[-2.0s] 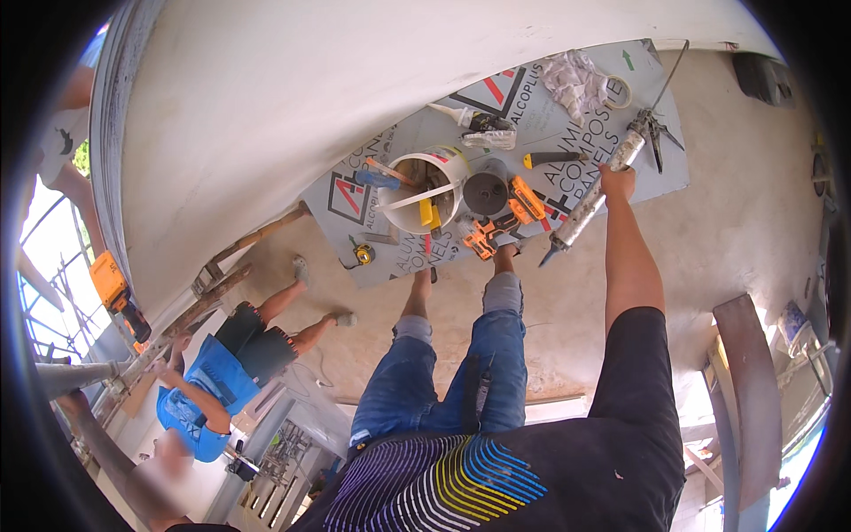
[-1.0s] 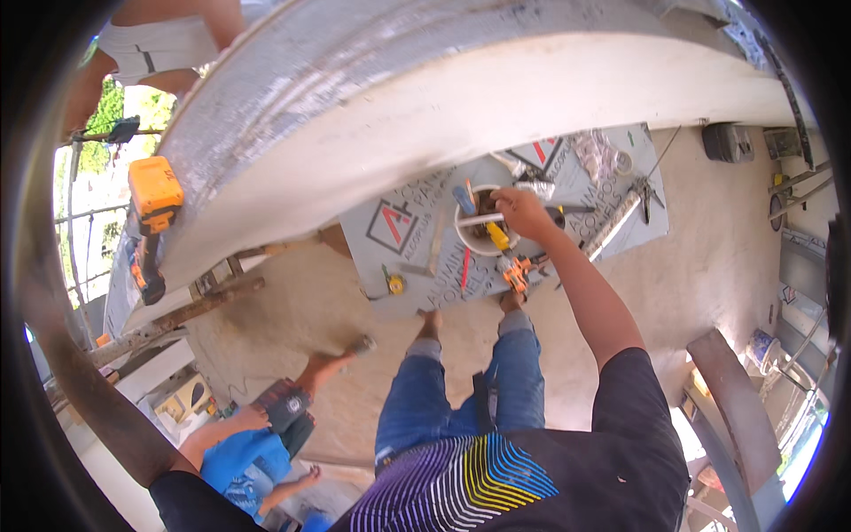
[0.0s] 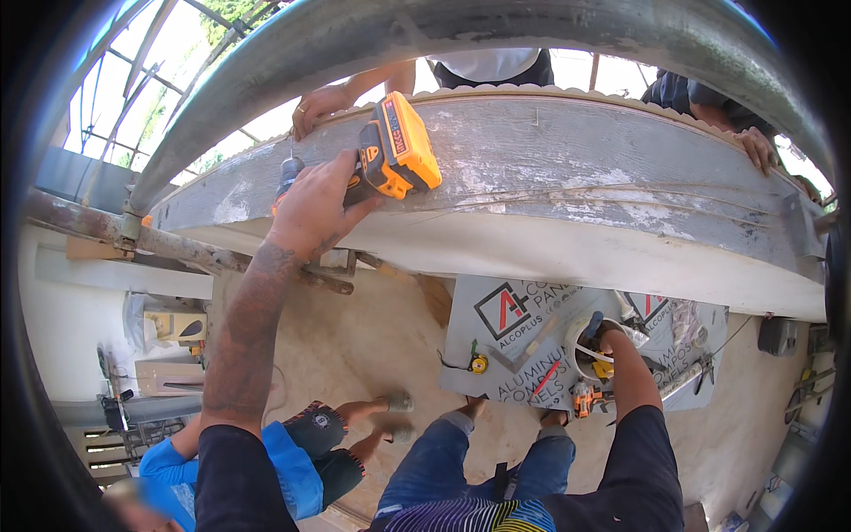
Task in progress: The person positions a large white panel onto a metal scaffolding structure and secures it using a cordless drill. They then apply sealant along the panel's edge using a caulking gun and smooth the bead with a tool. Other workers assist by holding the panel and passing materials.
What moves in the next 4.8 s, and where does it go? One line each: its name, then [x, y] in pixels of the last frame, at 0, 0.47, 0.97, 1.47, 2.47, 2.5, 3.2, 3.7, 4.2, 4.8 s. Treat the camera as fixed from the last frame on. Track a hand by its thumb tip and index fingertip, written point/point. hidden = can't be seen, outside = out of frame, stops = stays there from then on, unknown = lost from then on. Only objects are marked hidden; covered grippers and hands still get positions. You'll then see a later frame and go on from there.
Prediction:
orange and black cordless drill: [370, 162] [250, 171] [247, 181] [260, 176] [236, 191] stops
red pencil: hidden [642, 354] [572, 482] [571, 484] [330, 145] [327, 145] [315, 132] [346, 124] [367, 122] [330, 129]
left hand: [372, 203]/[357, 157] [253, 187]/[246, 167] [242, 198]/[239, 173] [252, 194]/[252, 166] [306, 191]/[301, 173] [308, 191]/[303, 174] stops
right hand: [606, 350]/[602, 341] [652, 370]/[650, 363] [574, 494]/[575, 487] [577, 497]/[578, 491] [343, 164]/[359, 160] [338, 160]/[354, 157] [325, 141]/[336, 137] [353, 135]/[365, 133] [373, 132]/[384, 125] [336, 136]/[349, 133]

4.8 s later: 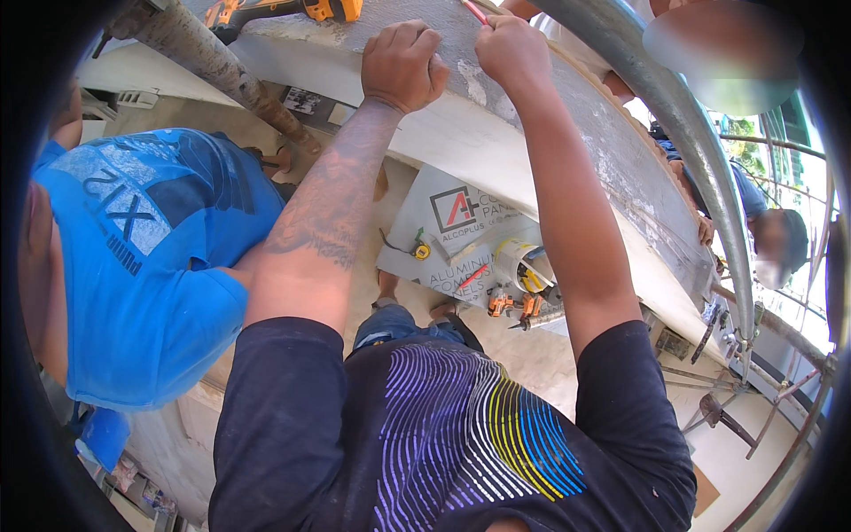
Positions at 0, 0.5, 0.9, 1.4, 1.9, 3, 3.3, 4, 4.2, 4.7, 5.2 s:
red pencil: [476, 13] [567, 71] [482, 9] [629, 337] [686, 352] [564, 373] [559, 357] [575, 341] [578, 343] [669, 298] [727, 255]
left hand: [434, 55]/[437, 39] [435, 54]/[438, 38] [438, 56]/[437, 39] [396, 35]/[398, 18] [663, 236]/[675, 228] [529, 325]/[542, 310] [418, 364]/[411, 348] [424, 326]/[418, 317] [404, 352]/[397, 353] [402, 299]/[396, 296] [424, 368]/[418, 368]
right hand: [486, 28]/[485, 28] [574, 89]/[573, 79] [479, 25]/[476, 24] [623, 350]/[624, 340] [679, 366]/[678, 359] [563, 380]/[561, 378] [559, 364]/[558, 361] [574, 352]/[575, 347] [573, 355]/[574, 347] [660, 311]/[660, 306] [748, 323]/[753, 312]

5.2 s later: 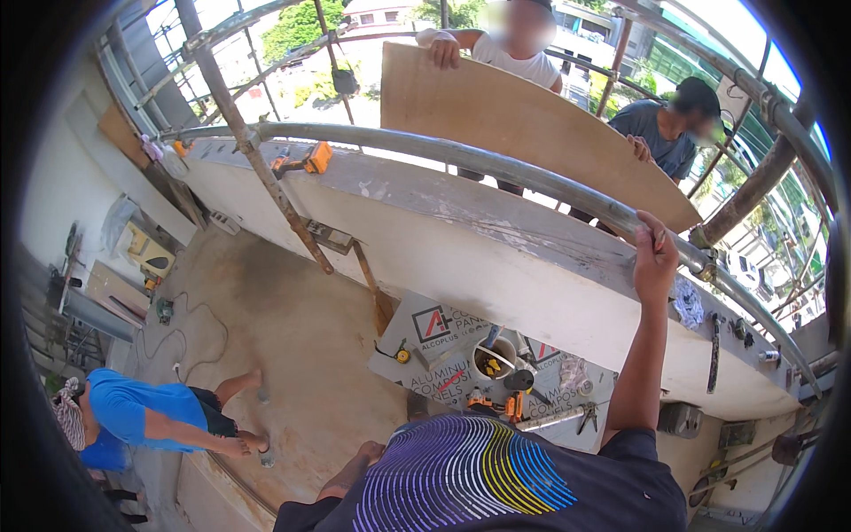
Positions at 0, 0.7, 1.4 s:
red pencil: [561, 198] [527, 65] [482, 40]
long brown panel: [525, 130] [508, 87] [385, 50]
left hand: [385, 444]/[383, 448] [373, 376]/[367, 366] [374, 286]/[374, 267]
right hand: [637, 226]/[634, 213] [540, 65]/[533, 38] [483, 25]/[474, 8]

